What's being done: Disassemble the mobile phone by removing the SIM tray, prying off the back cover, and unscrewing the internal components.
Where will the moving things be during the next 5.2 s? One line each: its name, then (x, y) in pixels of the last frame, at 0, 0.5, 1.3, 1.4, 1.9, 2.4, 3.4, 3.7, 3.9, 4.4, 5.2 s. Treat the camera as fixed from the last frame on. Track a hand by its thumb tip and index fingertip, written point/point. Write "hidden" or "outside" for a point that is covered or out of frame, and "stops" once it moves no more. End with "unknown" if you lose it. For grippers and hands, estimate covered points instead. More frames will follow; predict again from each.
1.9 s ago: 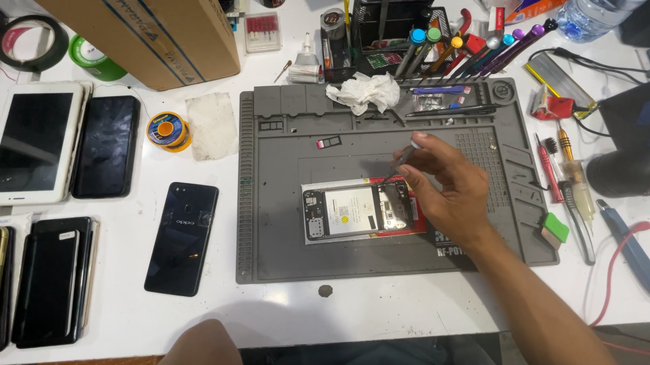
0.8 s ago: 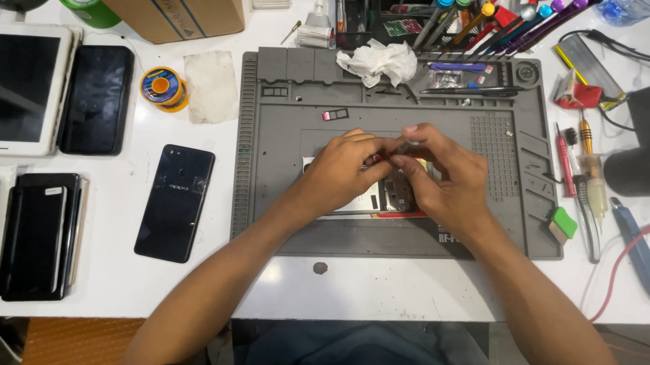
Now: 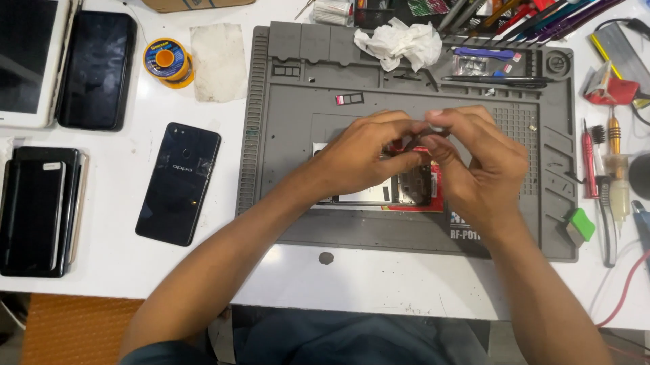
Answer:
silver precision screwdriver: (420, 137) (411, 135) (434, 129) (432, 129) (431, 127) (462, 118) (463, 122) (449, 139) (448, 141) (457, 119) (451, 130)
left hand: (418, 157)/(423, 145) (420, 160)/(413, 158) (424, 153)/(420, 142) (416, 153)/(414, 152) (396, 161)/(396, 155) (397, 153)/(391, 153) (328, 98)/(331, 95) (327, 94)/(329, 94) (334, 81)/(344, 73) (461, 143)/(449, 129) (437, 152)/(441, 139)
right hand: (425, 133)/(427, 114) (409, 131)/(408, 115) (433, 124)/(437, 108) (439, 125)/(433, 109) (420, 135)/(432, 103) (451, 125)/(482, 80) (449, 132)/(478, 99) (440, 137)/(452, 128) (454, 138)/(457, 127) (444, 139)/(462, 101) (438, 137)/(458, 100)

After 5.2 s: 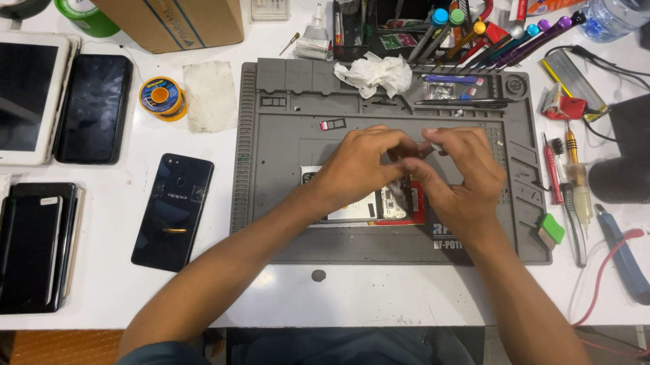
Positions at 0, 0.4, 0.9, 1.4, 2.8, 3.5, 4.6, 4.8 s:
silver precision screwdriver: (424, 150) (424, 151) (428, 152) (420, 158) (440, 144) (448, 138) (437, 154) (441, 155)
left hand: (414, 169)/(416, 157) (414, 169)/(411, 158) (411, 173)/(410, 158) (395, 181)/(393, 171) (393, 175)/(399, 165) (391, 154)/(403, 152) (289, 110)/(300, 109) (297, 117)/(308, 117)
right hand: (412, 156)/(427, 124) (412, 158)/(427, 126) (419, 153)/(430, 124) (421, 162)/(428, 129) (435, 149)/(464, 108) (447, 139)/(476, 100) (428, 157)/(452, 128) (419, 162)/(447, 136)

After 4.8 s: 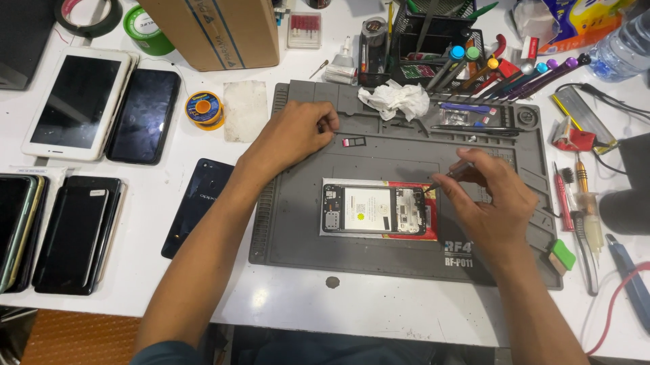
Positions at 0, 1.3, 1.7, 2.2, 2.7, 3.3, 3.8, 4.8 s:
left hand: (322, 132)/(333, 132) (456, 187)/(446, 183) (443, 187)/(440, 189) (438, 193)/(440, 194) (437, 195)/(430, 185) (435, 196)/(441, 189) (439, 195)/(430, 187) (417, 199)/(420, 197)
right hand: (433, 178)/(461, 155) (457, 174)/(468, 158) (459, 173)/(466, 160) (454, 171)/(463, 166) (465, 170)/(469, 149) (445, 181)/(457, 157) (446, 177)/(453, 156) (453, 188)/(469, 153)

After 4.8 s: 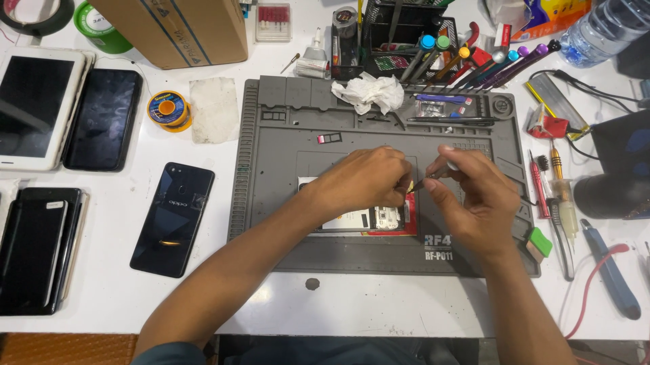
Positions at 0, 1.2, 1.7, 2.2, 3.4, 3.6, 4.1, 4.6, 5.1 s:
silver precision screwdriver: (432, 175) (422, 184) (418, 182) (422, 182) (419, 181) (422, 182) (420, 180) (421, 179) (414, 183)
left hand: (393, 194)/(397, 192) (403, 190)/(400, 187) (405, 187)/(406, 186) (402, 167)/(419, 164) (429, 200)/(405, 189) (399, 202)/(409, 193) (409, 197)/(409, 183) (409, 192)/(409, 176) (381, 236)/(388, 198)
right hand: (428, 181)/(441, 145) (417, 189)/(417, 168) (416, 186)/(420, 166) (424, 186)/(428, 172) (421, 187)/(419, 175) (430, 184)/(421, 174) (415, 183)/(420, 167) (424, 180)/(421, 163) (415, 190)/(417, 168)

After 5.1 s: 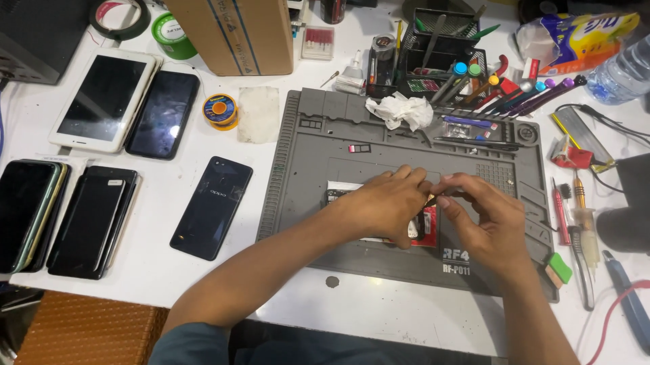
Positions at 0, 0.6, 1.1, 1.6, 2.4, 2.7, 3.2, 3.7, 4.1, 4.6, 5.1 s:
silver precision screwdriver: (439, 194) (431, 197) (435, 199) (431, 198) (441, 195) (446, 198) (448, 199) (456, 191) (448, 192) (479, 191) (447, 189)
left hand: (401, 244)/(410, 209) (423, 204)/(423, 199) (402, 171)/(398, 175) (338, 135)/(335, 138) (383, 242)/(397, 204) (384, 241)/(399, 204) (435, 210)/(439, 207) (444, 213)/(447, 198) (413, 218)/(417, 211) (413, 203)/(409, 208) (369, 159)/(378, 155)
right hand: (439, 200)/(443, 179) (432, 200)/(432, 185) (437, 198)/(440, 175) (434, 195)/(434, 175) (431, 201)/(440, 179) (439, 199)/(445, 177) (444, 203)/(444, 190) (453, 197)/(454, 180) (439, 203)/(449, 170) (474, 191)/(508, 159) (440, 197)/(459, 161)

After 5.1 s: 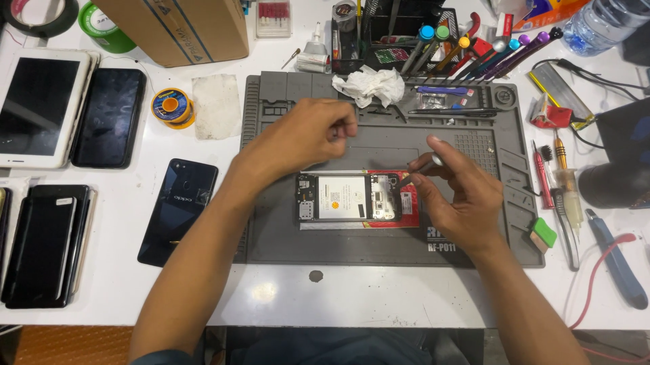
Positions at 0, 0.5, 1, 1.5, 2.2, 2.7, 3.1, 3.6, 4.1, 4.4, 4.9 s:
silver precision screwdriver: (422, 168) (416, 171) (407, 171) (403, 172) (400, 170) (407, 166) (414, 167) stops
left hand: (339, 143)/(348, 138) (307, 137)/(313, 134) (301, 122)/(304, 120) (304, 126)/(306, 125) (411, 181)/(420, 158) (416, 184)/(418, 170) (417, 181)/(417, 168) (416, 189)/(414, 178) (415, 185)/(418, 176) (419, 185)/(413, 169) (383, 172)/(391, 169)
right hand: (416, 177)/(432, 137) (411, 177)/(423, 141) (404, 185)/(407, 157) (398, 183)/(404, 156) (401, 188)/(400, 154) (406, 183)/(408, 149) (414, 176)/(414, 153) (418, 182)/(413, 160) (416, 187)/(410, 160) (406, 187)/(412, 155) (410, 182)/(419, 148)

